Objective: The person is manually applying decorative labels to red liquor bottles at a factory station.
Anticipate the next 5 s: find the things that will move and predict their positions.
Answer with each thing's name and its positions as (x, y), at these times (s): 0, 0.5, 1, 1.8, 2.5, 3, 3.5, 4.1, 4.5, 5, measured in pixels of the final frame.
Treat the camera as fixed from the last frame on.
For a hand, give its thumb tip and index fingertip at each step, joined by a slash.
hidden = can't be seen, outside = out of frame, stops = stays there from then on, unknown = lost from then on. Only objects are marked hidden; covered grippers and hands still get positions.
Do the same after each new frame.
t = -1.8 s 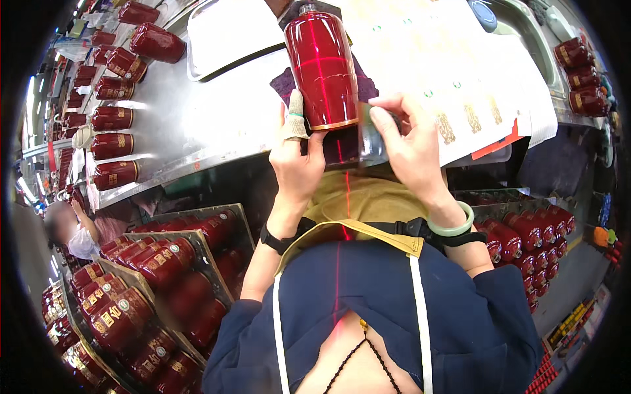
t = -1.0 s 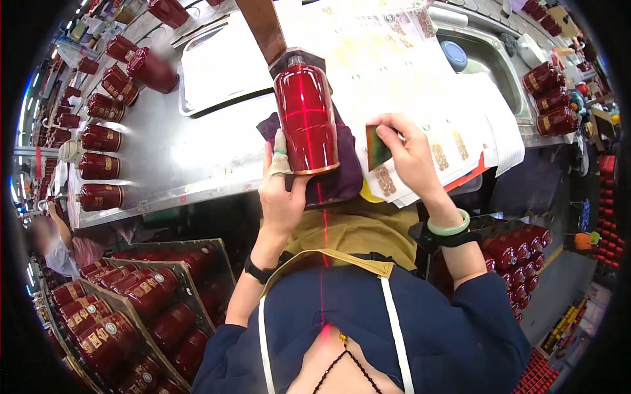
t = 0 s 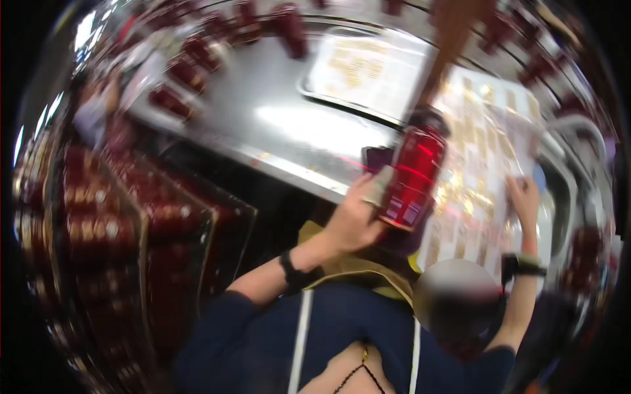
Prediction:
red liquor bottle: (413, 172) (417, 171) (418, 171) (423, 165) (416, 156) hidden hidden (434, 164) (434, 172) (434, 176)
left hand: (387, 216)/(390, 175) (393, 215)/(395, 167) (398, 214)/(394, 163) (407, 208)/(399, 159) (409, 198)/(411, 171) (410, 203)/(412, 176) (414, 202)/(416, 175) (419, 216)/(415, 201) (416, 225)/(414, 212) (417, 228)/(411, 219)
right hand: (509, 177)/(513, 184) (522, 169)/(525, 175) (536, 180)/(539, 192) (527, 168)/(528, 177) (502, 175)/(502, 182) (495, 168)/(499, 176) (485, 161)/(491, 167) (509, 182)/(513, 187) (509, 190)/(511, 196) (509, 200)/(509, 206)

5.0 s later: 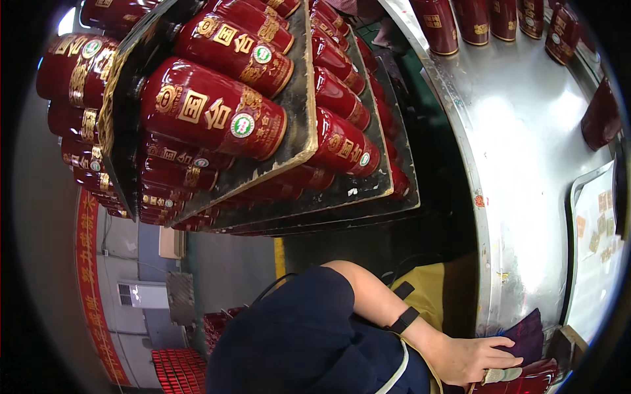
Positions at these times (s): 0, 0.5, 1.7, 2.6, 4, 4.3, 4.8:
gold band label with green seal: hidden hidden hidden outside (499, 375) stops
left hand: (467, 389)/(476, 376) (468, 391)/(474, 376) (477, 380)/(520, 361) (473, 374)/(525, 361) (507, 366)/(527, 354) stops

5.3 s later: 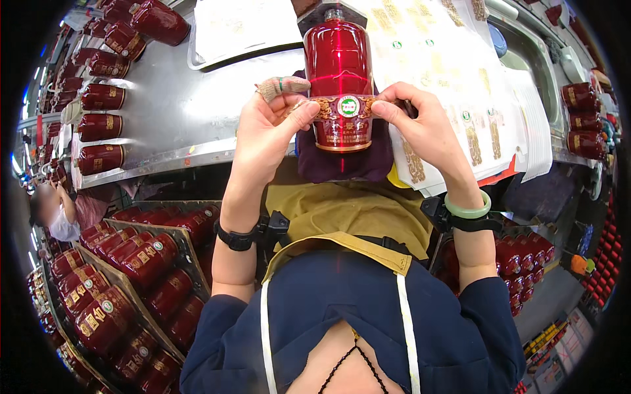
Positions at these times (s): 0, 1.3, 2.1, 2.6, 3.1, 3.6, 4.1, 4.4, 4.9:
dark green scraper card: (408, 108) (410, 104) (393, 118) (397, 114) (400, 133) (394, 128) (399, 117) (407, 114) (408, 108)
left hand: (315, 105)/(306, 85) (318, 107)/(308, 86) (310, 102)/(306, 84) (312, 105)/(309, 87) (325, 145)/(307, 95) (316, 112)/(311, 75) (334, 120)/(312, 75) (361, 153)/(318, 87) (342, 144)/(316, 91)
right hand: (374, 105)/(378, 107) (378, 103)/(386, 97) (346, 124)/(377, 106) (356, 108)/(380, 104) (352, 152)/(387, 78) (348, 149)/(379, 73) (357, 126)/(374, 75) (371, 106)/(374, 75) (373, 105)/(379, 77)

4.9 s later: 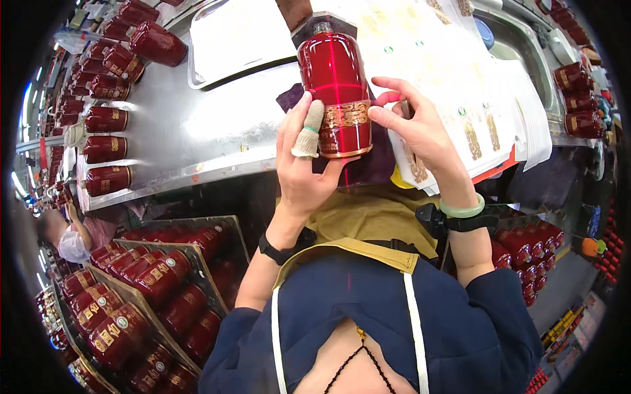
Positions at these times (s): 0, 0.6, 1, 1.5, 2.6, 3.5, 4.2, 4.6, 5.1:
dark green scraper card: (404, 110) (394, 114) (380, 112) (397, 113) (381, 128) (336, 150) (354, 85) (364, 69) (380, 90)
left hand: (344, 150)/(315, 102) (341, 151)/(312, 108) (365, 163)/(352, 108) (347, 147)/(289, 85) (321, 114)/(298, 83) (354, 145)/(310, 90) (342, 149)/(294, 97) (341, 148)/(305, 96) (334, 151)/(301, 100)
right hand: (371, 110)/(374, 83) (357, 111)/(362, 88) (386, 98)/(383, 80) (397, 97)/(400, 86) (383, 114)/(381, 100) (365, 131)/(352, 121) (369, 96)/(364, 87) (369, 98)/(366, 88) (348, 157)/(338, 155)

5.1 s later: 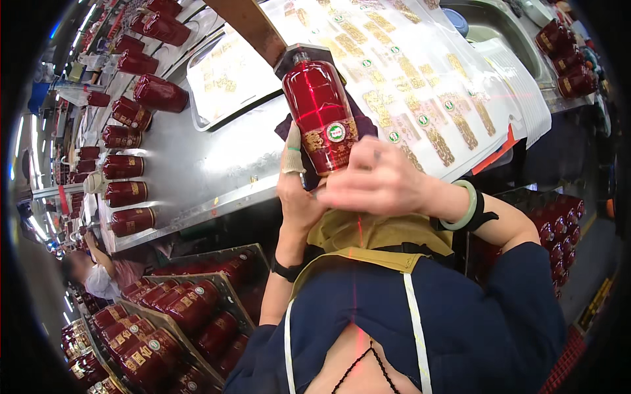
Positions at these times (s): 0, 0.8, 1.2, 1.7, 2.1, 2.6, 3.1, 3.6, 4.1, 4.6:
dark green scraper card: (361, 105) (386, 125) (380, 120) (369, 130) (377, 126) (369, 125) (333, 172) (339, 175) (402, 136) (373, 174)
gold Chinese character label: hidden hidden hidden hidden hidden hidden hidden (226, 61) (242, 64) (251, 93)
left hand: (334, 168)/(295, 128) (338, 166)/(317, 138) (351, 162)/(334, 124) (337, 167)/(302, 127) (347, 166)/(321, 119) (333, 164)/(300, 129) (342, 165)/(302, 129) (269, 125)/(242, 101) (252, 77)/(247, 75) (262, 102)/(257, 93)
right hand: (340, 172)/(329, 172) (387, 113)/(387, 105) (383, 105)/(383, 96) (370, 117)/(372, 108) (379, 110)/(382, 105) (375, 106)/(373, 95) (365, 161)/(347, 155) (363, 162)/(346, 156) (385, 146)/(383, 119) (361, 174)/(337, 147)

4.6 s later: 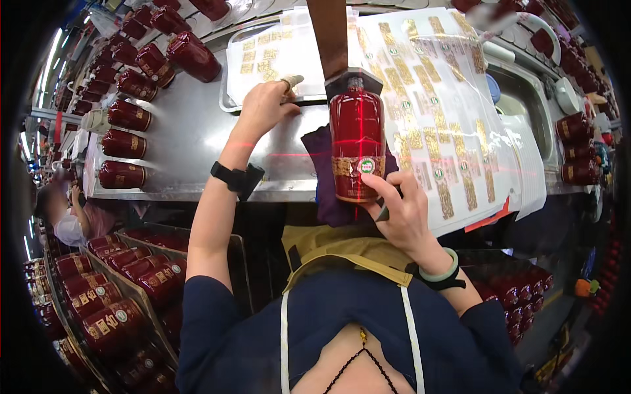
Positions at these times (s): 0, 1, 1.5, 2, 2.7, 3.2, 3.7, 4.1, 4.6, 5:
dark green scraper card: (385, 210) (399, 108) (399, 111) (400, 111) (404, 130) (404, 131) (404, 131) (392, 79) (372, 70) (391, 98)
gold Chinese character label: (290, 93) (366, 125) stops
left hand: (294, 104)/(292, 92) (362, 136)/(336, 103) (364, 142)/(342, 111) (363, 143)/(339, 111) unknown
right hand: (371, 204)/(363, 177) (369, 102)/(371, 89) (363, 107)/(368, 98) (363, 108)/(368, 99) (368, 129)/(379, 99) (367, 132)/(379, 101) (367, 132)/(379, 102) (395, 89)/(389, 66) (381, 76)/(369, 60) (400, 104)/(390, 90)

